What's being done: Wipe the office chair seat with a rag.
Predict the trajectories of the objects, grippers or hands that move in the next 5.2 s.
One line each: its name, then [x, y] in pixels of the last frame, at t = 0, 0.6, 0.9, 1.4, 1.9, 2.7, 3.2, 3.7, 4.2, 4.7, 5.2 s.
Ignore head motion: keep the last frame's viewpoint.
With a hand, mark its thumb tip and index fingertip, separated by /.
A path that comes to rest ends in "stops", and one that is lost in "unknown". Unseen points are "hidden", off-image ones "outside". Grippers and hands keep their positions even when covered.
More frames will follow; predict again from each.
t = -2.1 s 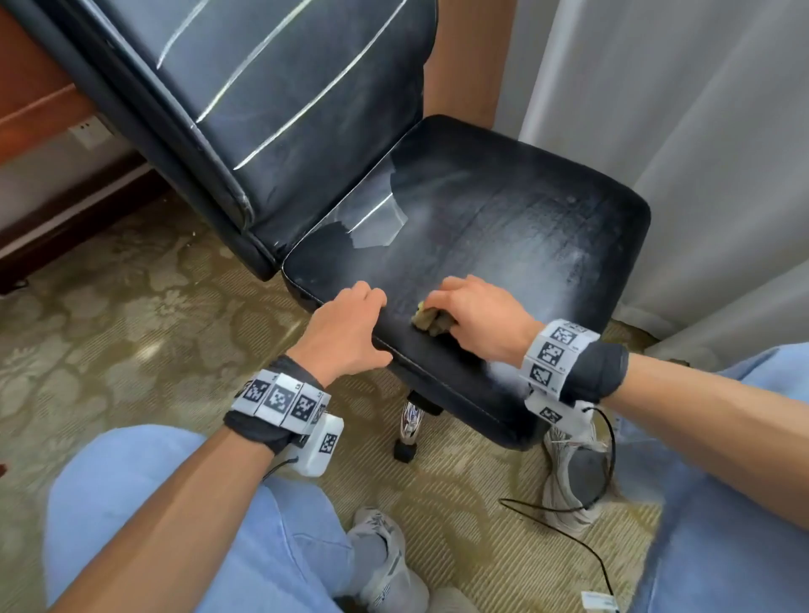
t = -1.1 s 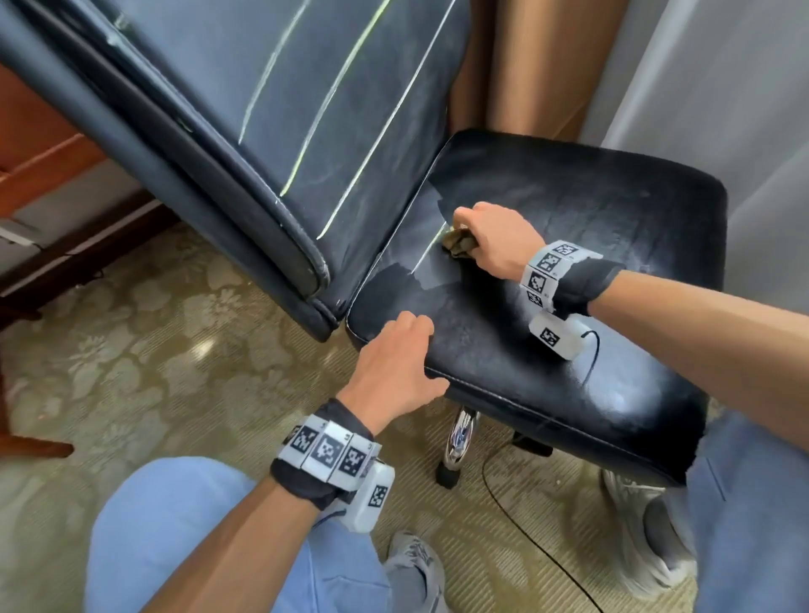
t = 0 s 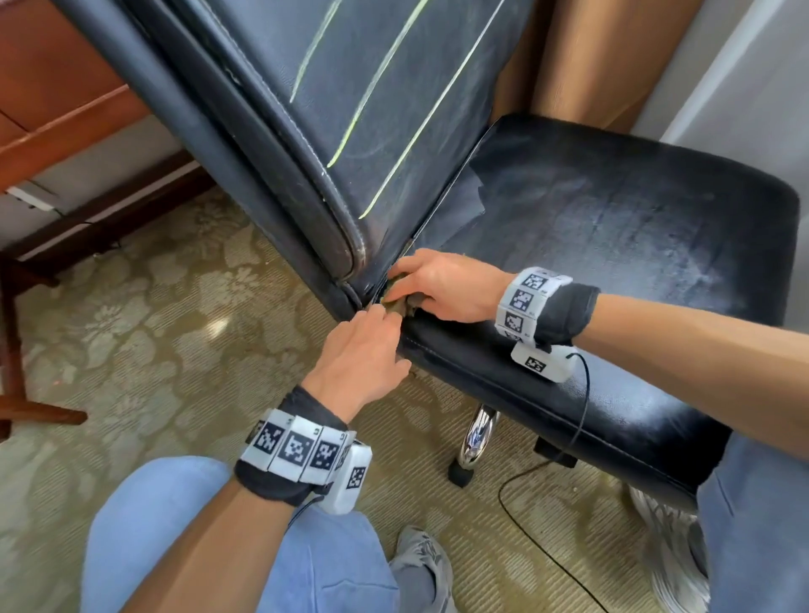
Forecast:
olive green rag: [401, 303] [379, 277] [373, 292] [441, 206] [386, 265] [484, 180] [442, 201] [532, 114] [478, 158] [398, 248] [415, 334]
black leather office chair: [430, 209] [426, 201] [429, 200] [427, 185] [443, 190] [445, 178] [438, 180] [435, 183] [441, 179] [449, 183] [459, 185]
left hand: [409, 359]/[393, 322] [399, 379]/[404, 323] [399, 383]/[404, 325] [393, 363]/[395, 314] [417, 334]/[405, 308] [456, 319]/[443, 274] [460, 317]/[449, 287] [451, 312]/[444, 285] [455, 314]/[445, 271] [428, 339]/[419, 320] [344, 350]/[340, 329]
right hand: [418, 297]/[387, 299] [397, 280]/[372, 271] [380, 297]/[356, 292] [458, 214]/[434, 199] [412, 258]/[378, 258] [509, 193]/[471, 184] [457, 205]/[439, 204] [552, 129]/[556, 111] [494, 165]/[478, 167] [414, 256]/[399, 254] [442, 337]/[410, 332]

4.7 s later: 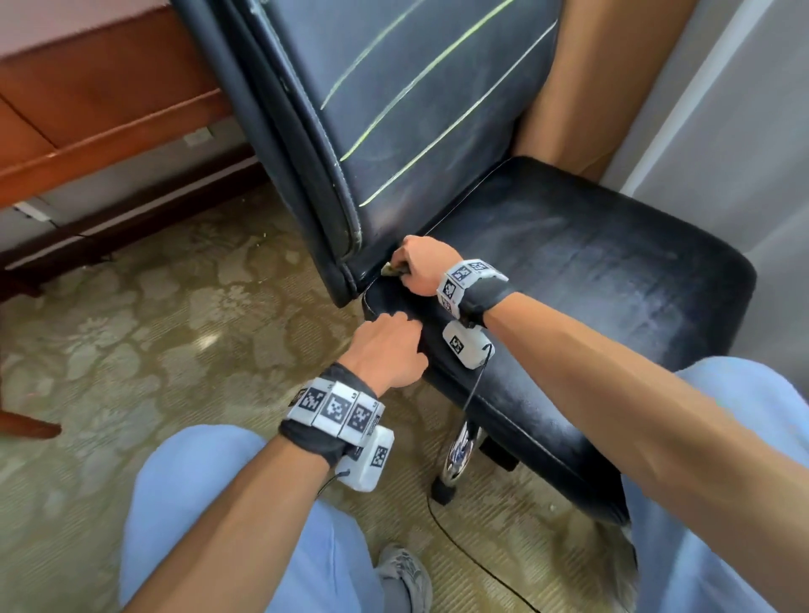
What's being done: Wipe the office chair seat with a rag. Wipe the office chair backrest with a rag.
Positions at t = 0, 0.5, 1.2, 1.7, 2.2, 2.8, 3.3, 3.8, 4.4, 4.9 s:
olive green rag: [393, 269] [408, 346] [584, 286] [638, 288] [646, 282] [595, 267] [551, 203] [605, 332] hidden hidden
black leather office chair: [442, 215] [451, 216] [484, 199] [481, 201] [485, 203] [482, 197] [463, 249] [494, 322] [622, 419] [789, 487]
left hand: [419, 350]/[411, 334] [347, 354]/[343, 337] [243, 49]/outside [290, 59]/[223, 53] [321, 36]/[237, 58] [259, 107]/[257, 76] [198, 219]/[218, 152] unknown
right hand: [408, 277]/[394, 275] [433, 349]/[403, 344] [565, 284]/[581, 258] [624, 291]/[627, 253] [631, 277]/[635, 241] [577, 274]/[586, 233] [511, 224]/[537, 126] unknown

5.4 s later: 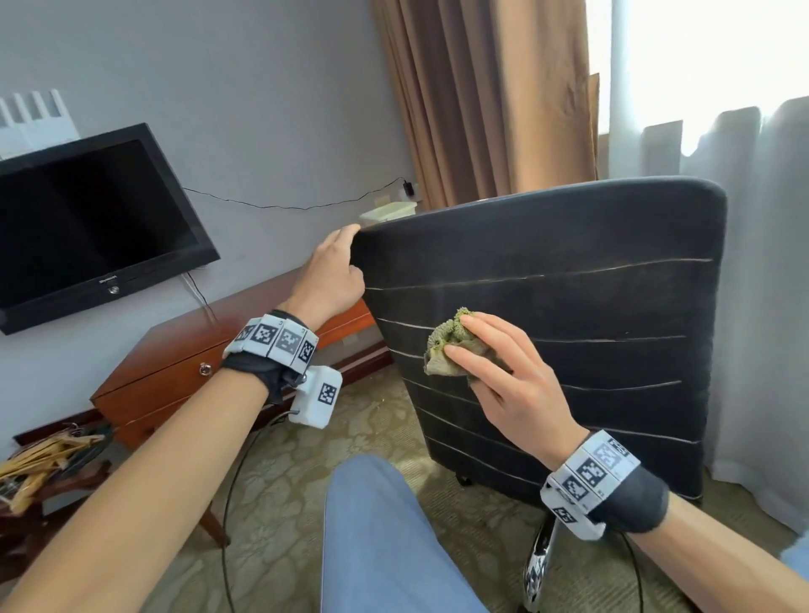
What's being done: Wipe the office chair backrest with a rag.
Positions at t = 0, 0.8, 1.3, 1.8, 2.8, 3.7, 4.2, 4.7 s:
olive green rag: [451, 345] [423, 264] [487, 235] [456, 294] [455, 373] [465, 450] [505, 480] [490, 497]
black leather office chair: [556, 360] [579, 357] [603, 360] [613, 362] [612, 337] [592, 336] [587, 343] [577, 353]
left hand: [351, 266]/[360, 226] [362, 271]/[379, 249] [430, 262]/[439, 259] [423, 261]/[451, 259] [439, 357]/[460, 344] [442, 378]/[459, 353] [463, 388]/[454, 372] [456, 398]/[448, 376]
right hand: [471, 368]/[453, 346] [451, 293]/[433, 264] [507, 265]/[487, 234] [491, 307]/[461, 290] [483, 383]/[466, 373] [484, 460]/[470, 451] [508, 501]/[492, 491] [504, 520]/[486, 508]

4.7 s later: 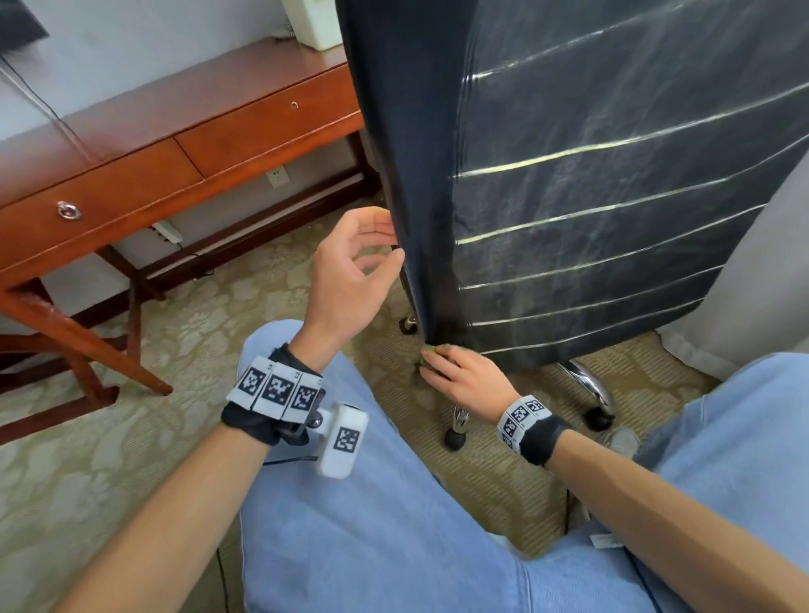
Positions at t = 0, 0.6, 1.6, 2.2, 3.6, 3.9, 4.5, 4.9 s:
olive green rag: [432, 356] [430, 379] [435, 391] [450, 371] [455, 358] [483, 354] [491, 344] [456, 359]
black leather office chair: [575, 190] [560, 204] [557, 212] [561, 208] [538, 214] [537, 215] [531, 209] [514, 206]
left hand: [399, 252]/[390, 221] [408, 273]/[394, 245] [410, 264]/[377, 230] [420, 267]/[381, 233] [422, 268]/[361, 221] [424, 264]/[362, 220] [423, 268]/[344, 209] [407, 278]/[345, 220]
right hand: [445, 377]/[428, 367] [451, 400]/[432, 385] [445, 407]/[429, 402] [474, 395]/[452, 389] [462, 383]/[445, 380] [490, 385]/[474, 375] [497, 376]/[483, 365] [476, 381]/[459, 373]

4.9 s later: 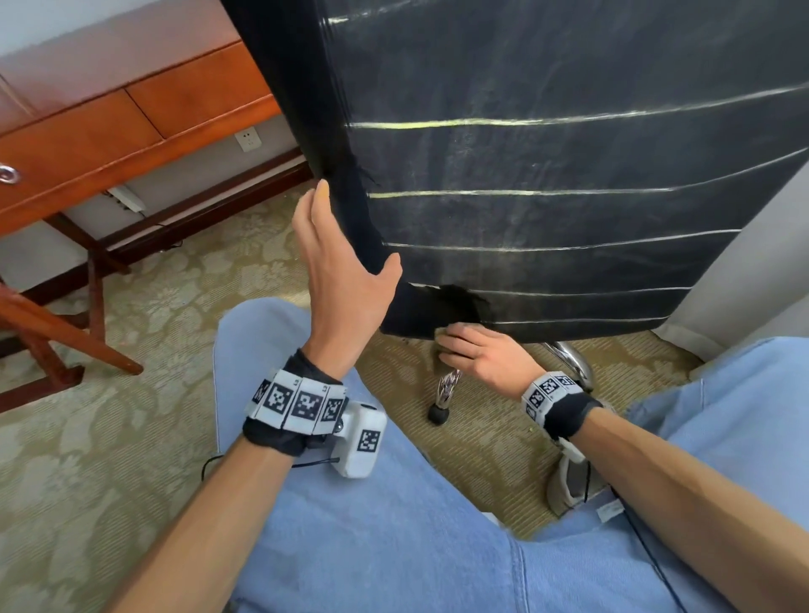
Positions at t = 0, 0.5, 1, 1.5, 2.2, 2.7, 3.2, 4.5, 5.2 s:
olive green rag: [444, 337] [467, 353] [482, 327] [485, 318] [527, 331] [527, 362] [497, 321] [515, 316] [538, 324]
left hand: [395, 255]/[326, 189] [417, 255]/[350, 185] [421, 251]/[347, 182] [430, 254]/[359, 172] [464, 250]/[384, 164] [485, 245]/[398, 162] [474, 239]/[394, 159] [484, 233]/[400, 162] [500, 248]/[427, 197]
right hand: [463, 360]/[446, 352] [482, 376]/[471, 366] [488, 363]/[473, 346] [497, 345]/[479, 328] [517, 337]/[527, 316] [537, 358]/[538, 361] [490, 329]/[497, 308] [525, 345]/[511, 324] [546, 352]/[539, 333]

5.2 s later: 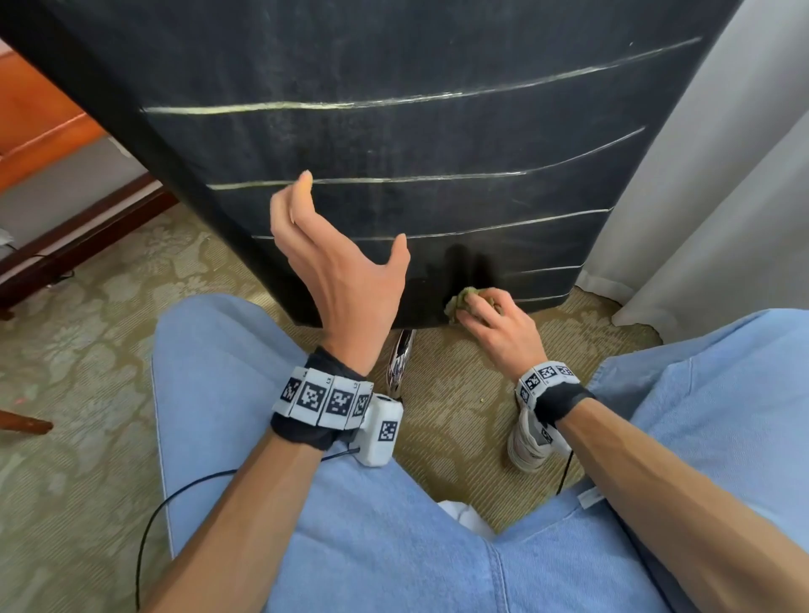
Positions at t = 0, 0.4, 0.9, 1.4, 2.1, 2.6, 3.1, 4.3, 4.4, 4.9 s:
olive green rag: [464, 303] [450, 283] [481, 324] [482, 319] [521, 286] [540, 328] [560, 287] [585, 249] [568, 250] [543, 254]
black leather office chair: [402, 171] [402, 171] [396, 170] [371, 170] [372, 172] [380, 169] [382, 169] [387, 167] [386, 166] [398, 162]
left hand: [402, 237]/[312, 192] [396, 248]/[306, 223] [384, 245]/[299, 223] [370, 241]/[292, 224] [376, 244]/[297, 225] [383, 246]/[305, 229] [389, 245]/[304, 228] [387, 247]/[303, 227] [389, 248]/[303, 226] [371, 258]/[303, 229]
right hand: [476, 329]/[466, 312] [468, 299]/[459, 286] [489, 340]/[487, 334] [491, 337]/[487, 333] [527, 298]/[527, 295] [536, 327]/[550, 320] [583, 263]/[583, 265] [533, 264]/[588, 240] [513, 269]/[573, 240] [534, 273]/[566, 229]

